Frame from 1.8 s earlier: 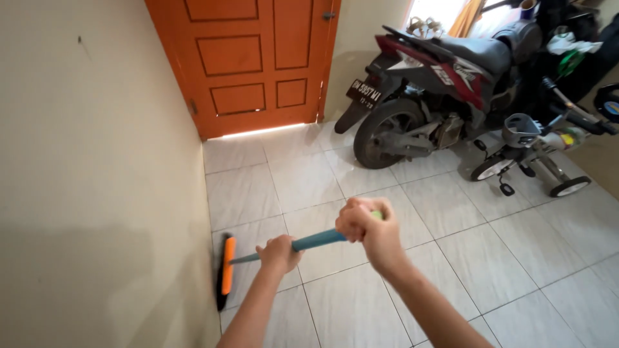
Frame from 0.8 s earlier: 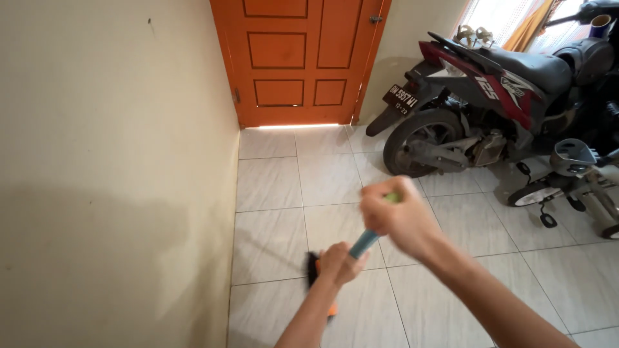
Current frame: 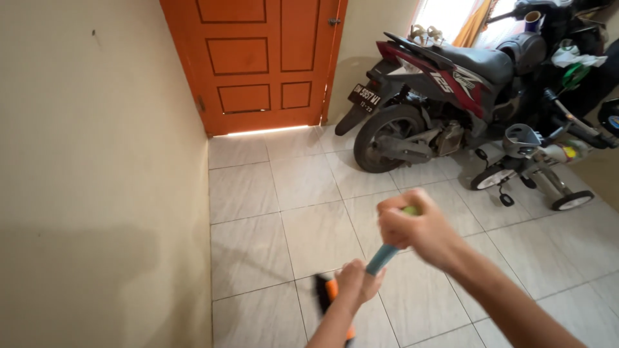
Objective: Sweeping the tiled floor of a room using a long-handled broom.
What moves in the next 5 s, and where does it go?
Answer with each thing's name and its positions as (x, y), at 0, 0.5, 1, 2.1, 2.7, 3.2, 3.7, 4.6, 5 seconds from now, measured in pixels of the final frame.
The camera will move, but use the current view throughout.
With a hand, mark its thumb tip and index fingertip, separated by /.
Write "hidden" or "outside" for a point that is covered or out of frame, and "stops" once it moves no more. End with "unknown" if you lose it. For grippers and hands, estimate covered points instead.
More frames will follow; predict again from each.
broom with blue handle and orange head: (377, 262) (300, 206) (355, 239) (399, 243) (275, 178) (337, 152) (259, 146) (314, 130) (319, 149)
left hand: (385, 270)/(368, 274) (300, 212)/(296, 217) (362, 255)/(359, 250) (416, 263)/(399, 258) (280, 194)/(279, 195) (354, 179)/(350, 183) (266, 166)/(266, 168) (319, 157)/(318, 163) (334, 175)/(334, 175)
right hand: (384, 223)/(394, 232) (339, 159)/(340, 176) (407, 196)/(398, 202) (390, 185)/(390, 189) (297, 134)/(302, 149) (331, 70)/(334, 93) (267, 110)/(270, 116) (356, 44)/(364, 54) (328, 90)/(326, 98)

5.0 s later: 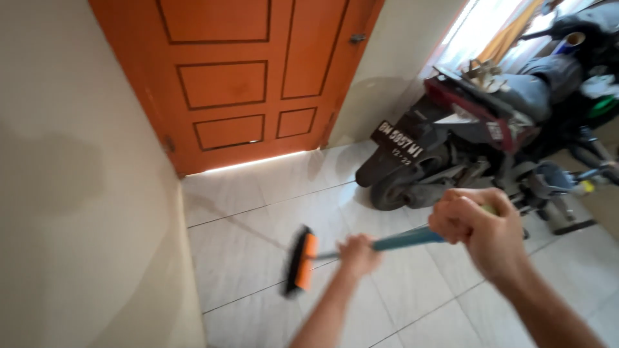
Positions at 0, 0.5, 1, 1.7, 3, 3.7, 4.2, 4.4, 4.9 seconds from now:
broom with blue handle and orange head: (385, 244) (381, 218) (400, 252) (361, 224) (302, 117) (462, 184) (325, 154) (348, 146) (395, 155)
left hand: (381, 250)/(378, 245) (380, 226)/(364, 226) (402, 261)/(392, 258) (347, 235)/(349, 235) (301, 141)/(298, 149) (468, 215)/(457, 214) (319, 174)/(316, 176) (343, 170)/(342, 166) (389, 174)/(385, 172)
right hand: (453, 212)/(458, 234) (540, 105)/(544, 151) (423, 206)/(445, 228) (432, 179)/(432, 200) (341, 47)/(351, 57) (490, 111)/(491, 124) (398, 105)/(399, 116) (418, 100)/(418, 113) (479, 132)/(476, 144)

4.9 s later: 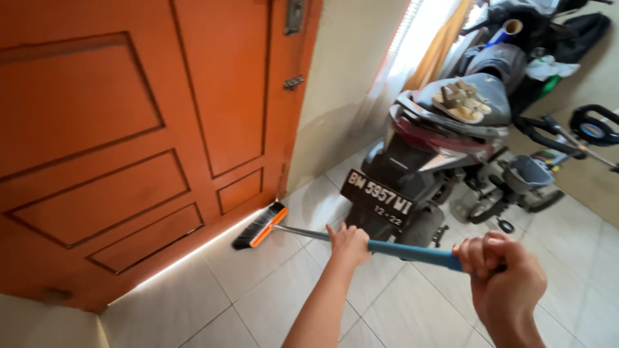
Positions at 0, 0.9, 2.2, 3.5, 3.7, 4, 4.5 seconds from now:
broom with blue handle and orange head: (379, 247) (426, 263) outside outside outside outside (437, 291)
left hand: (370, 250)/(364, 244) (410, 267)/(402, 262) outside outside outside outside/(461, 335) (428, 299)/(416, 290)
right hand: (498, 242)/(501, 263) (611, 236)/(594, 257) outside outside outside outside (509, 269)/(508, 285)

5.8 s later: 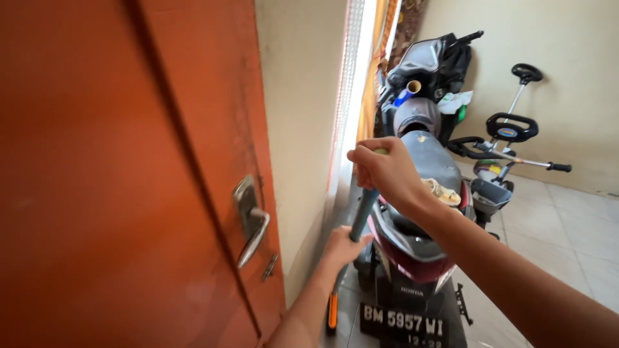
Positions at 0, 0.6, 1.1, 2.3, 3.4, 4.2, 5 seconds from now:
broom with blue handle and orange head: (359, 227) (339, 178) (326, 181) (352, 227) (353, 244) (359, 168) (351, 154)
left hand: (372, 238)/(358, 240) (356, 191)/(347, 194) (339, 177)/(347, 174) (362, 232)/(355, 246) (363, 253)/(353, 261) (364, 175)/(359, 182) (360, 163)/(354, 173)
right hand: (351, 153)/(357, 172) (319, 127)/(328, 141) (310, 173)/(328, 170) (354, 158)/(371, 169) (347, 200)/(359, 209) (354, 109)/(358, 125) (341, 115)/(351, 119)

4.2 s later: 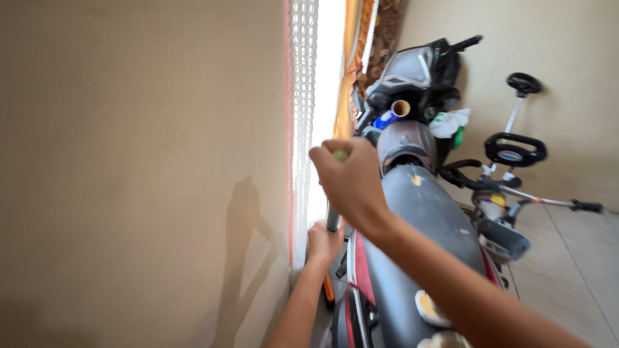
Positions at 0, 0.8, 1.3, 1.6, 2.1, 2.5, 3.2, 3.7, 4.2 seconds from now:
broom with blue handle and orange head: (333, 222) (327, 189) (316, 207) (279, 215) (294, 231) (327, 279) (302, 314) (319, 313) (340, 321)
left hand: (343, 218)/(338, 226) (341, 194)/(334, 205) (326, 205)/(324, 221) (320, 225)/(313, 213) (307, 239)/(317, 228) (345, 274)/(340, 275) (327, 308)/(322, 295) (339, 315)/(332, 307) (351, 325)/(345, 316)
right hand: (316, 150)/(323, 176) (308, 143)/(322, 151) (282, 123)/(291, 140) (263, 208)/(272, 218) (274, 231)/(280, 236) (310, 235)/(308, 249) (294, 307)/(300, 302) (318, 269)/(321, 279) (349, 264)/(368, 287)

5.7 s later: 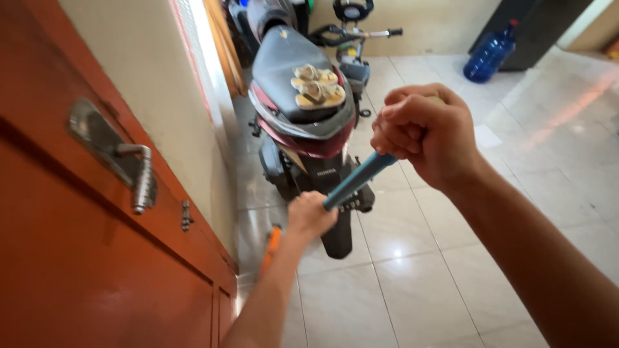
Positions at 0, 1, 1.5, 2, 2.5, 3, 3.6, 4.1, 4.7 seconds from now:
broom with blue handle and orange head: (337, 197) (361, 246) (510, 219) (402, 280) (544, 206) (413, 264) (582, 202) (565, 236) (567, 159)
left hand: (335, 206)/(328, 209) (356, 255)/(354, 260) (495, 217)/(480, 223) (384, 288)/(376, 287) (517, 209)/(510, 217) (389, 268)/(389, 266) (548, 218)/(522, 211) (526, 249)/(520, 249) (538, 174)/(528, 176)
right hand: (389, 119)/(412, 132) (433, 220)/(450, 234) (586, 210)/(580, 202) (487, 232)/(493, 247) outside (516, 250)/(510, 262) outside outside outside

